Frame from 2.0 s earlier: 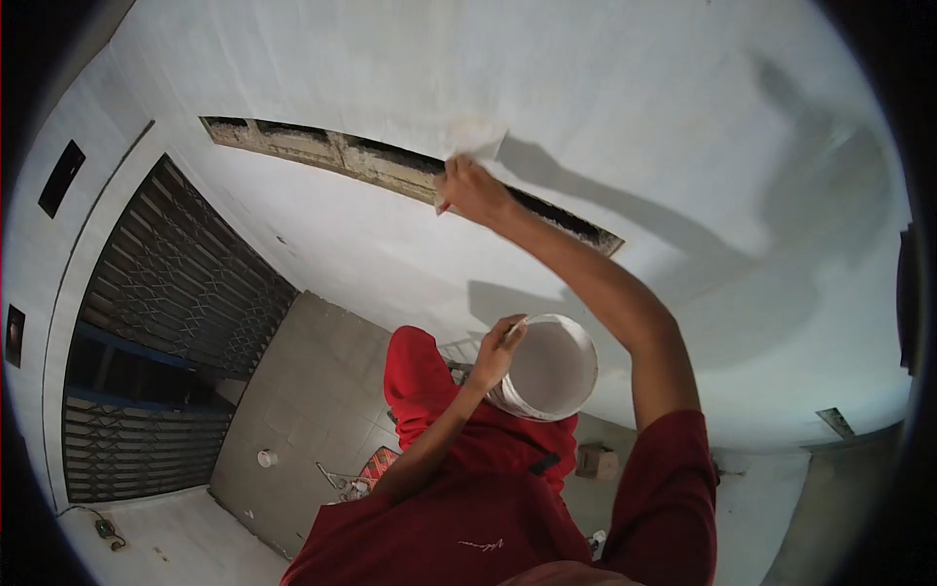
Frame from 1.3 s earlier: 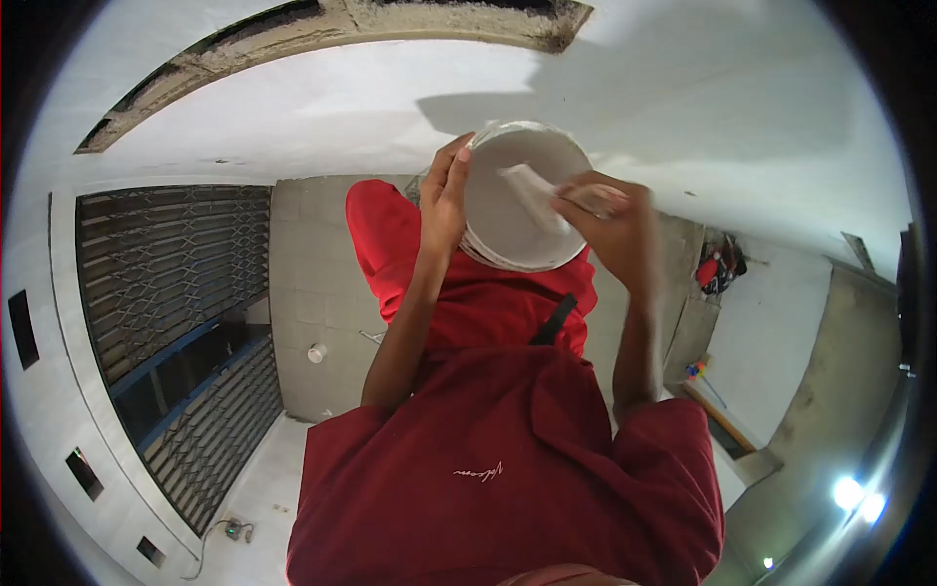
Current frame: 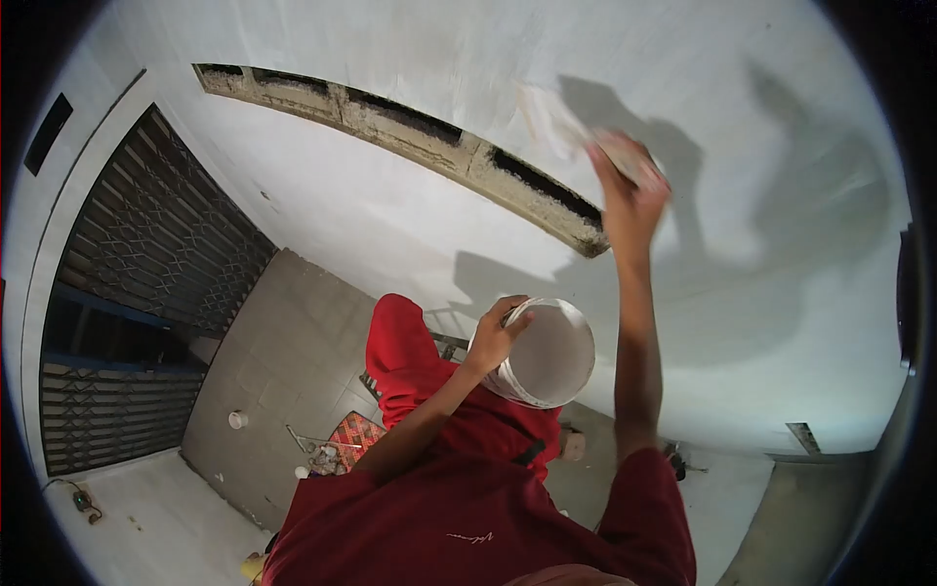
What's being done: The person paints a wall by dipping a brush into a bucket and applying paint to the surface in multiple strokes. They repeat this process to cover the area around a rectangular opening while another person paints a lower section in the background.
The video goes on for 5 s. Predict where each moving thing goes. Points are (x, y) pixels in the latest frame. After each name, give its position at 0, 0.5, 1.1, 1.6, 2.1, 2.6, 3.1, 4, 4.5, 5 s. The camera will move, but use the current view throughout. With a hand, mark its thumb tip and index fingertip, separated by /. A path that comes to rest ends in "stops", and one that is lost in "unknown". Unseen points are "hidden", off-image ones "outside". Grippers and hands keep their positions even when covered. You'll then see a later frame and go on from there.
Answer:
wide paint brush: (574, 130) (541, 15) outside (447, 142) (597, 342) (540, 341) (606, 357) outside (504, 52) (526, 25)
right hand: (598, 149)/(601, 139) (529, 44)/(515, 27) outside (444, 166)/(442, 166) (611, 350)/(616, 342) (546, 343)/(549, 336) (643, 372)/(633, 358) (549, 25)/(538, 1) (511, 53)/(524, 57) outside

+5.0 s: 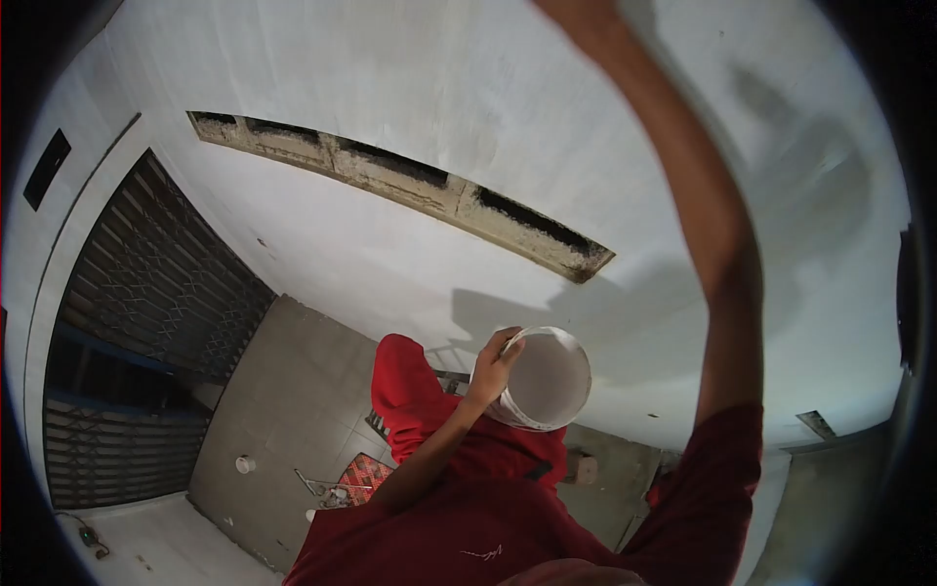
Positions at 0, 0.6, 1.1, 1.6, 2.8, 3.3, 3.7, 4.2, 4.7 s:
wide paint brush: (498, 72) (521, 38) (501, 92) (481, 147) (544, 258) (576, 375) (550, 384) (548, 383) (538, 371)
right hand: outside (515, 27)/(531, 14) outside (485, 149)/(483, 149) (556, 275)/(561, 267) (598, 386)/(601, 382) (553, 388)/(556, 382) (553, 388)/(553, 380) (552, 375)/(544, 366)

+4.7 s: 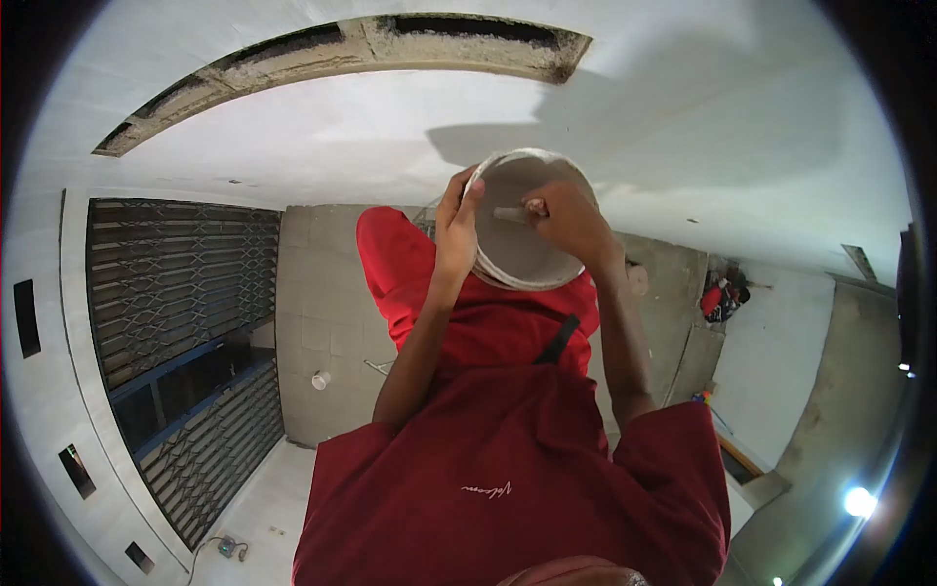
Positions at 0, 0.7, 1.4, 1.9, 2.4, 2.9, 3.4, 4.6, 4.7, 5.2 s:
white paint bucket: (531, 220) (529, 222) (528, 221) (525, 219) (525, 223) (514, 229) (507, 230) (521, 225) (520, 225) (528, 228)
wide paint brush: (521, 212) (509, 207) (546, 214) (588, 208) (622, 198) outside hidden hidden hidden outside
right hand: (542, 214)/(529, 204) (522, 206)/(530, 208) (564, 222)/(563, 209) (642, 220)/(626, 205) (653, 210)/(639, 188) outside unknown

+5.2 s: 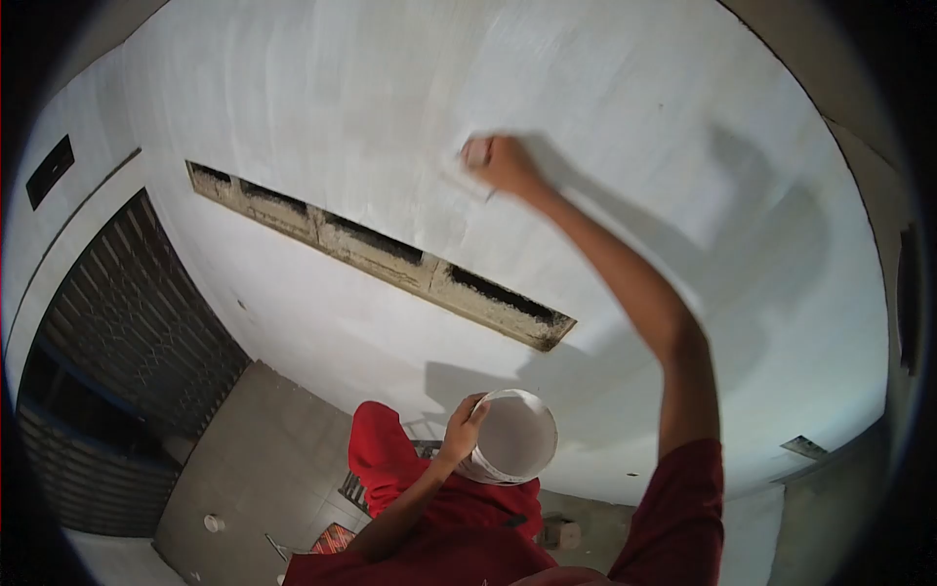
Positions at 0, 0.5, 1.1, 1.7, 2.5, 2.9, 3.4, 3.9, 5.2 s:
wide paint brush: (471, 167) (452, 215) (433, 265) (555, 70) (462, 201) (431, 251) (456, 155) (421, 285) (507, 443)
right hand: (470, 165)/(477, 163) outside (447, 278)/(442, 279) (520, 120)/(528, 114) unknown

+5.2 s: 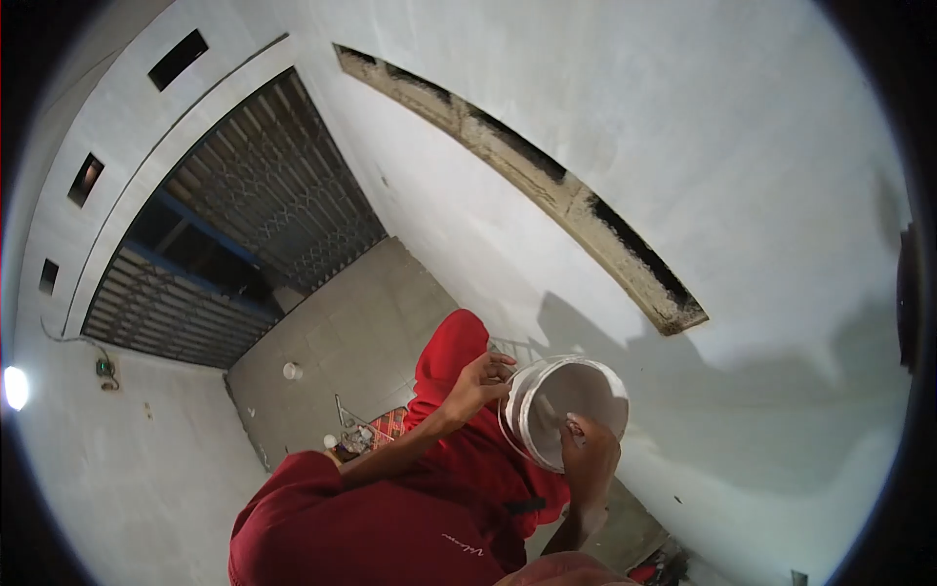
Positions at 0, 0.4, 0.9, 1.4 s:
white paint bucket: (568, 413) (553, 426) (641, 452) (658, 436)
wide paint brush: (559, 426) (575, 435) (657, 457) (670, 438)
left hand: (512, 390)/(515, 365) (600, 410)/(608, 383) (564, 395)/(558, 382) (554, 427)/(546, 407)
right hand: (570, 427)/(576, 420) (577, 432)/(574, 431) (712, 480)/(707, 462) (717, 451)/(708, 449)

